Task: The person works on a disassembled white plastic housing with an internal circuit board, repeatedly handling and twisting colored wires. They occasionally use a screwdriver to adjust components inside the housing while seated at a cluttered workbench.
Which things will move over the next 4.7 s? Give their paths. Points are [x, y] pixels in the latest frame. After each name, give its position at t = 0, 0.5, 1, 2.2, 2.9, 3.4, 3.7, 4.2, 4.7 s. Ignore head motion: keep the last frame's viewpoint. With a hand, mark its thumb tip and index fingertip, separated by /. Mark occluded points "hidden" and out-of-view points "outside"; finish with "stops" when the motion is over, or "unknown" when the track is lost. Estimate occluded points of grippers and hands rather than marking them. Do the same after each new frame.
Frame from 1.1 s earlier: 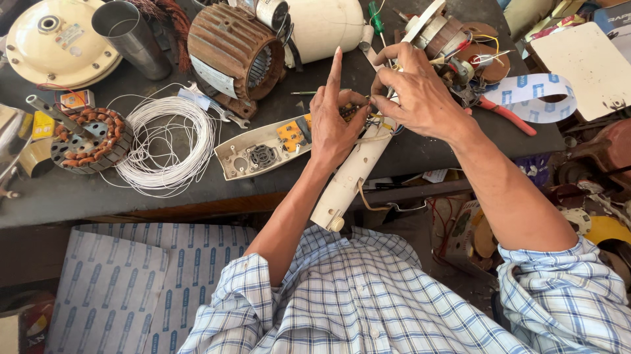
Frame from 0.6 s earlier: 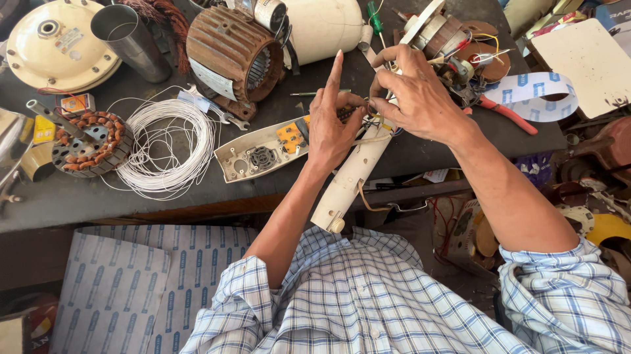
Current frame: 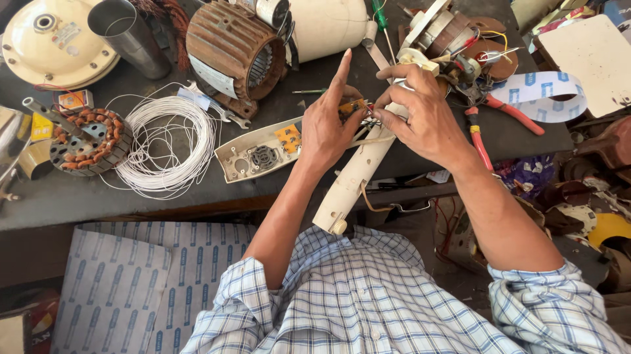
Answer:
bundle of colored wires: [372, 114] [374, 115] [374, 115] [377, 119] [387, 118] stops
left hand: [366, 111]/[345, 51] [372, 107]/[351, 55] [369, 103]/[355, 58] [366, 100]/[346, 44] [365, 95]/[345, 40] stops
right hand: [376, 117]/[380, 110] [378, 106]/[385, 102] [380, 107]/[390, 100] [380, 129]/[385, 120] [398, 122]/[394, 112] [399, 117]/[399, 106] [397, 118]/[394, 108] [401, 120]/[400, 109] [392, 124]/[399, 111]

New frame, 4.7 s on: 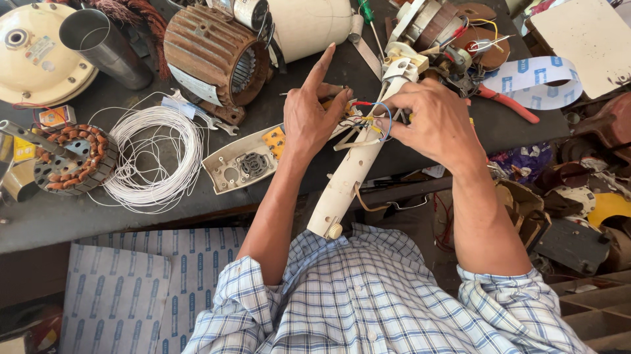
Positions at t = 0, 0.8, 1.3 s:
right hand: [380, 123]/[386, 110] [404, 115]/[399, 108] [412, 122]/[405, 120]

